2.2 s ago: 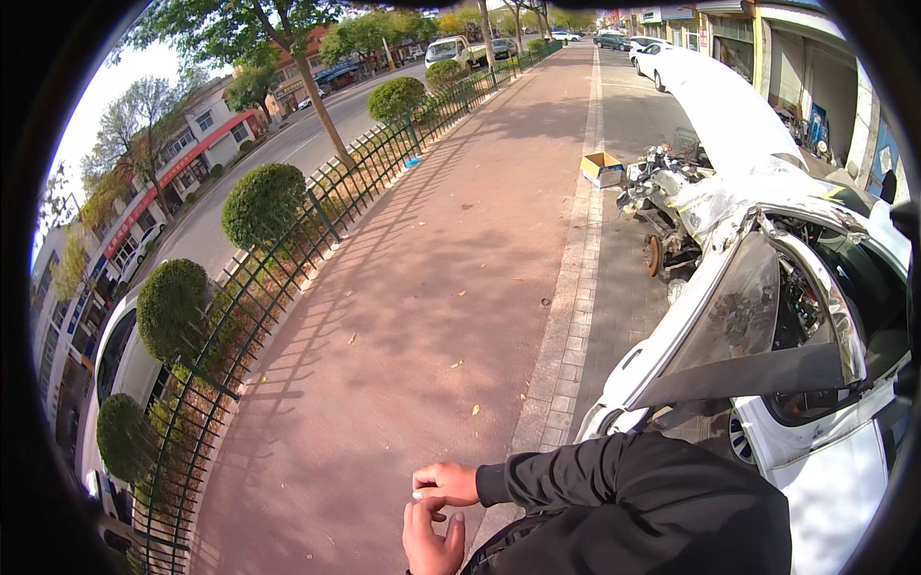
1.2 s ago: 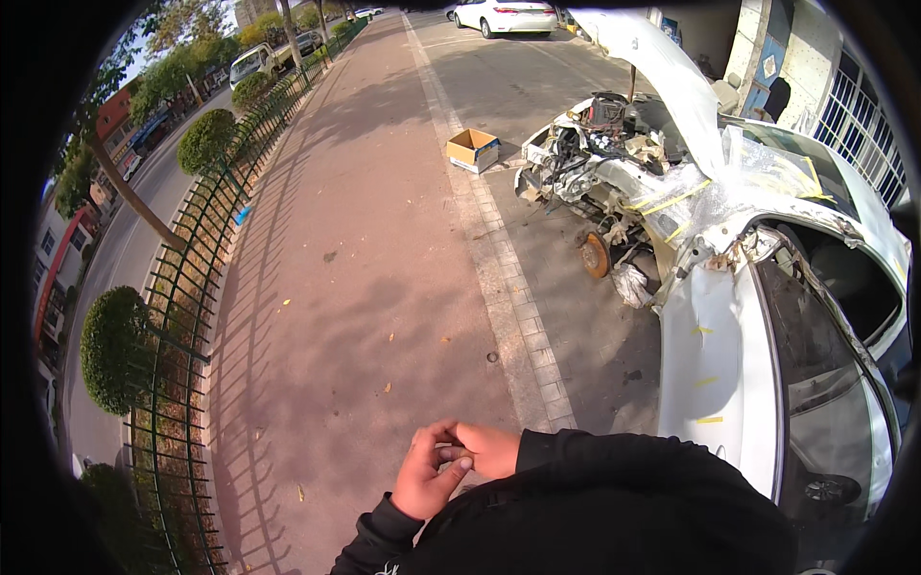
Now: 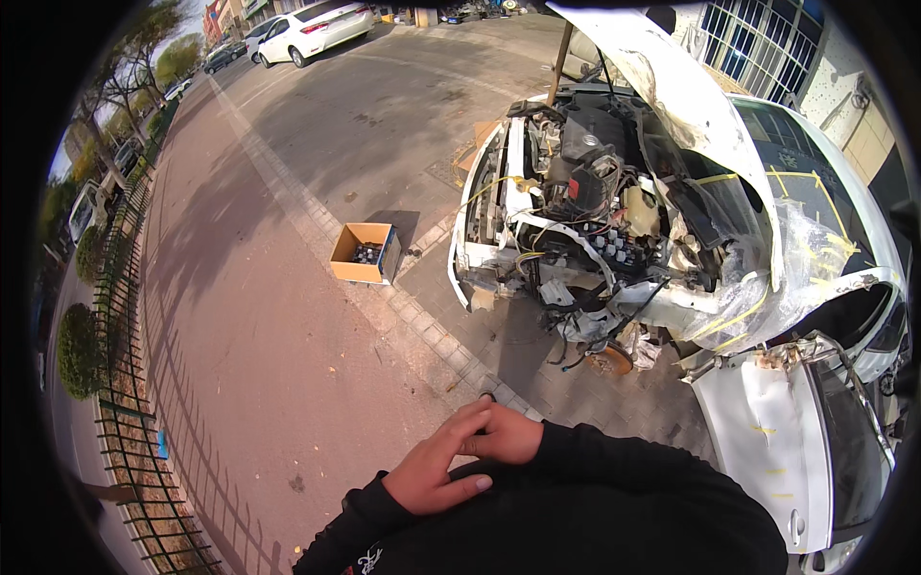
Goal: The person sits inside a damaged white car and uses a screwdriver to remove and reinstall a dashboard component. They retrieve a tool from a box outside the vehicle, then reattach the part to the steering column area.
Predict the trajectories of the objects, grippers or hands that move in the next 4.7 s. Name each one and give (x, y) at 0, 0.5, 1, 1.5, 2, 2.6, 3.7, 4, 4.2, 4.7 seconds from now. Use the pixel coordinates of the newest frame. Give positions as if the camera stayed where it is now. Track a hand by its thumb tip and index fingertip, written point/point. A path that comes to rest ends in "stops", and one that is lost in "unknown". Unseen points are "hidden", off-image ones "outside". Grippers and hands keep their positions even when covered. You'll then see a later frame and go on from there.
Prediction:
metal T-handle socket wrench: hidden hidden hidden (372, 254) (374, 262) (372, 253) (355, 211) (341, 186) (335, 199) (385, 278)
left hand: (485, 481)/(488, 417) (383, 255)/(391, 224) (338, 220)/(343, 210) (361, 237)/(362, 244) (367, 235)/(367, 244) (351, 228)/(351, 235) (337, 220)/(331, 216) (326, 205)/(319, 208) (323, 216)/(318, 224) (352, 265)/(361, 267)
right hand: (455, 449)/(446, 440) (378, 266)/(370, 270) (367, 229)/(367, 233) (383, 265)/(386, 257) (386, 273)/(389, 275) (381, 274)/(385, 278) (364, 215)/(374, 221) (360, 182)/(363, 187) (357, 189)/(361, 193) (398, 275)/(405, 282)

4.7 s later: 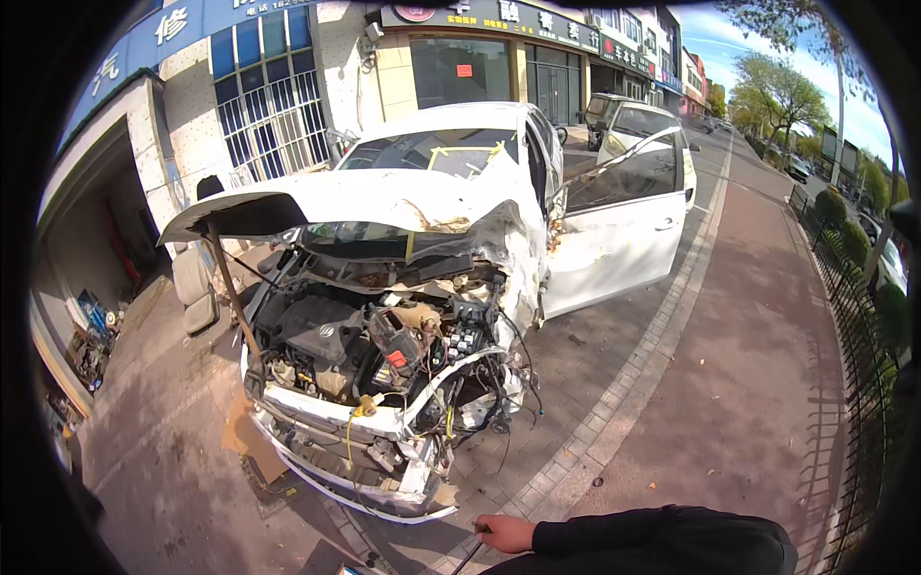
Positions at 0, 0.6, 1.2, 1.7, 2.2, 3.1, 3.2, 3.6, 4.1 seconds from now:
metal T-handle socket wrench: (466, 559) (645, 437) (734, 314) (717, 253) (709, 214) (638, 191) (628, 193) (598, 178) (562, 183)
left hand: outside (626, 452)/(620, 449) (715, 301)/(709, 303) (694, 240)/(698, 244) (693, 202)/(694, 207) (630, 206)/(631, 207) (623, 207)/(625, 209) (613, 224)/(613, 229) (590, 252)/(592, 255)
right hand: (476, 537)/(479, 534) (672, 425)/(663, 424) (756, 327)/(753, 330) (735, 266)/(733, 268) (723, 230)/(723, 228) (642, 179)/(639, 180) (629, 180)/(627, 181) (591, 172)/(591, 174) (559, 177)/(558, 179)

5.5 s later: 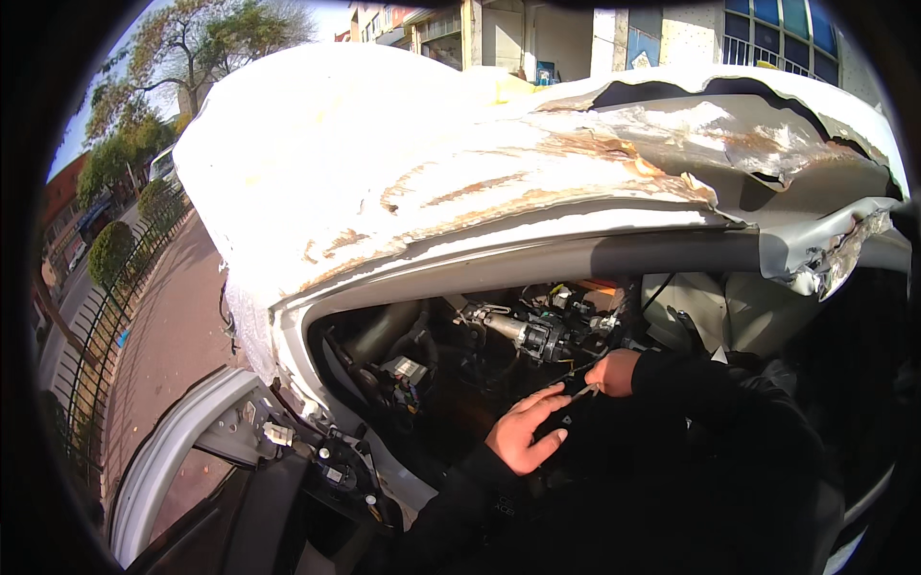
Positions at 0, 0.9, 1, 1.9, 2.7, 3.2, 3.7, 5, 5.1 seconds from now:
metal T-handle socket wrench: (578, 394) (638, 342) (641, 344) (662, 331) (668, 336) (671, 344) stops
left hand: (560, 435)/(565, 398) (555, 374)/(563, 315) (552, 370)/(559, 310) (535, 325)/(511, 292) (538, 325)/(529, 308) (541, 323)/(529, 305) (629, 326)/(627, 296) (660, 351)/(650, 353) (666, 357)/(657, 359)
right hand: (600, 386)/(597, 387) (650, 324)/(643, 316) (658, 322)/(650, 315) (675, 306)/(673, 301) (672, 331)/(675, 327) (677, 336)/(680, 336) (681, 338)/(683, 337) (690, 349)/(696, 345) (673, 363)/(676, 356)

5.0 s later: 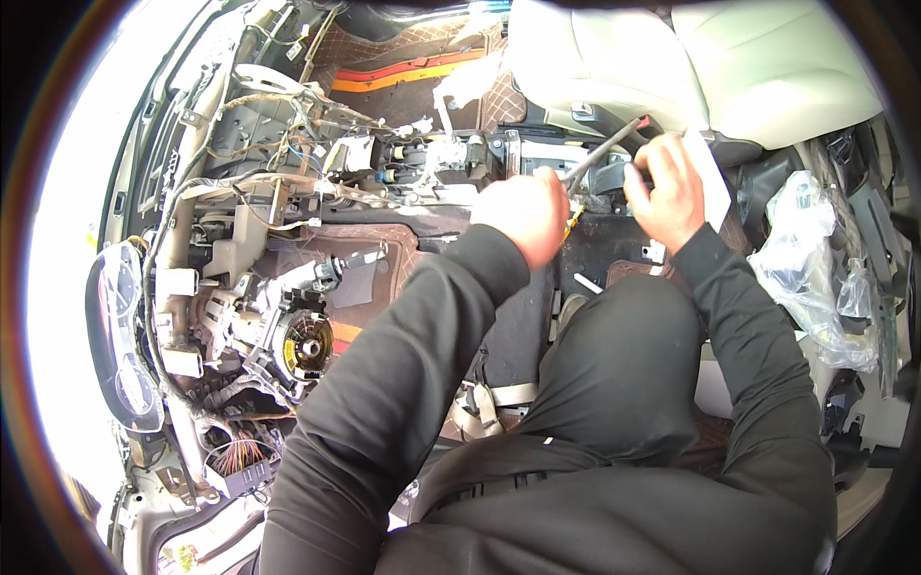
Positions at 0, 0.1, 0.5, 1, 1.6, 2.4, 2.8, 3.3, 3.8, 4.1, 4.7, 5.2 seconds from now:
metal T-handle socket wrench: (578, 175) (585, 184) (586, 181) (592, 186) (478, 301) (463, 349) (460, 358) (517, 288) (610, 170) (592, 178) (584, 179) (592, 169)
left hand: (560, 193)/(542, 199) (577, 206)/(560, 208) (580, 197)/(561, 202) (592, 204)/(583, 215) (480, 315)/(478, 330) (465, 368)/(464, 378) (461, 371)/(463, 379) (496, 302)/(489, 294) (486, 303)/(488, 278) (448, 408)/(445, 403) (442, 427)/(435, 419) (443, 427)/(439, 420)
right hand: (630, 170)/(642, 162) (601, 198)/(606, 177) (588, 173)/(588, 165) (581, 169)/(585, 160) (571, 201)/(573, 196) (577, 194)/(581, 196) (578, 198)/(581, 199) (569, 257)/(548, 241) (635, 157)/(630, 141) (612, 167)/(611, 161) (600, 168)/(602, 155) (620, 150)/(616, 143)

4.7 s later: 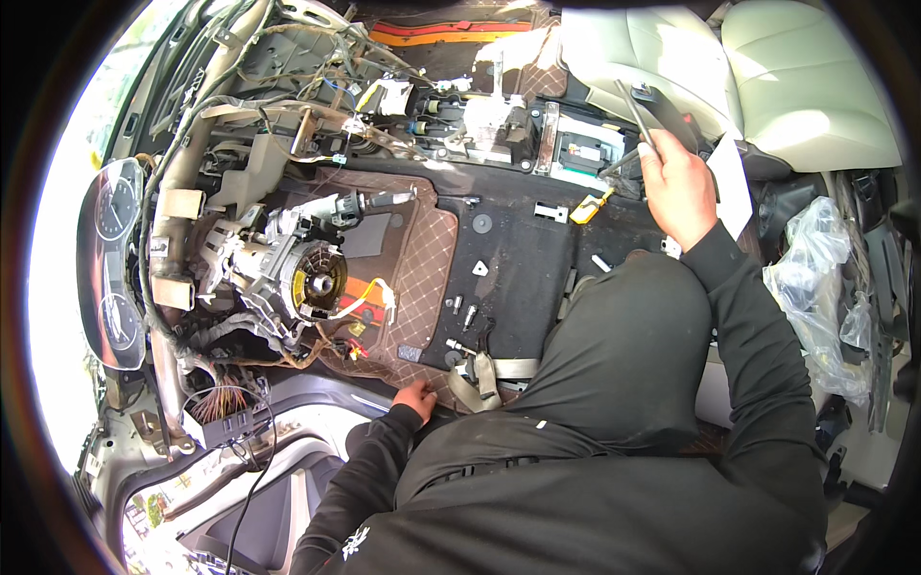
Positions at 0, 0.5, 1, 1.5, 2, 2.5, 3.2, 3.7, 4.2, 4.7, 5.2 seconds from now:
metal T-handle socket wrench: (627, 158) (636, 150) (633, 146) (519, 245) (485, 314) (482, 321) (483, 319) (483, 320) (481, 319) (482, 320) (481, 311)
left hand: (434, 395)/(428, 386) (436, 395)/(432, 387) (439, 395)/(434, 387) (523, 256)/(510, 252) (478, 333)/(478, 330) (481, 337)/(480, 334) (482, 336)/(480, 332) (482, 335)/(480, 331) (482, 333)/(480, 328) (480, 336)/(479, 331) (462, 328)/(467, 329)
right hand: (646, 150)/(649, 138) (667, 137)/(664, 130) (665, 137)/(651, 120) (535, 238)/(523, 230) (614, 173)/(614, 171) (616, 167)/(620, 164) (616, 171)/(618, 165) (610, 176)/(616, 165) (614, 171)/(615, 167) (608, 172)/(608, 173) (685, 283)/(686, 275)

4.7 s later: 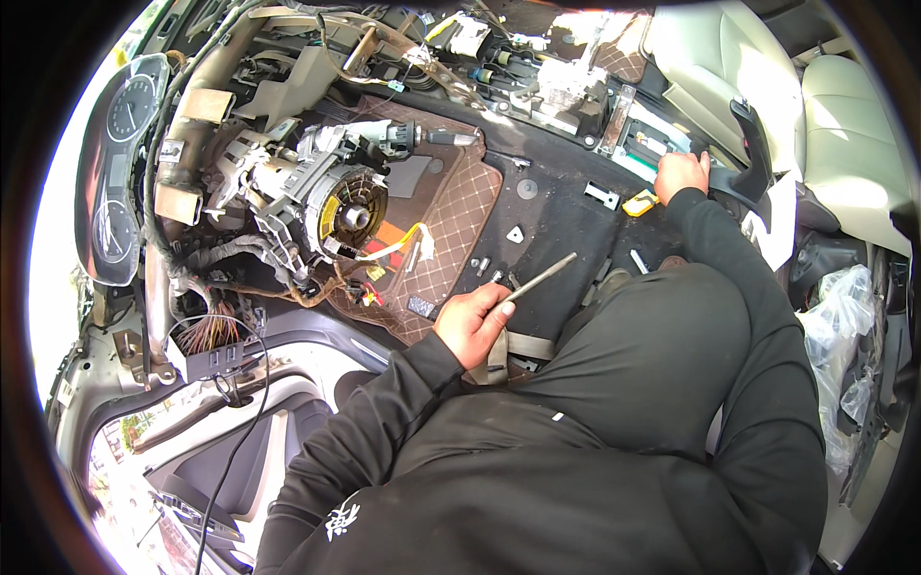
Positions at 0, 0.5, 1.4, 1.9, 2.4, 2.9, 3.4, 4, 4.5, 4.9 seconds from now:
metal T-handle socket wrench: (517, 292) (511, 281) (514, 299) (529, 315) (533, 328) (533, 328) (533, 328) (533, 328) (533, 328) hidden
metal control module with green connector: (643, 151) (643, 151) (644, 143) (636, 127) (585, 181) (588, 180) (596, 151) (591, 181) (550, 253) (578, 383)
left hand: (508, 308)/(508, 302) (492, 294)/(495, 296) (505, 314)/(506, 310) (532, 362)/(532, 352) (529, 253)/(502, 164) (500, 208)/(470, 172) (618, 435)/(620, 421) (523, 246)/(474, 223) (526, 284)/(508, 215) (525, 374)/(515, 329)
right hand: (667, 172)/(666, 172) (714, 303)/(717, 295) (639, 165)/(639, 117) (637, 161)/(639, 94) (658, 110)/(547, 161) (627, 106)/(544, 158) (649, 79)/(548, 114) (655, 124)/(560, 128) (574, 258)/(513, 208) (699, 93)/(543, 172)

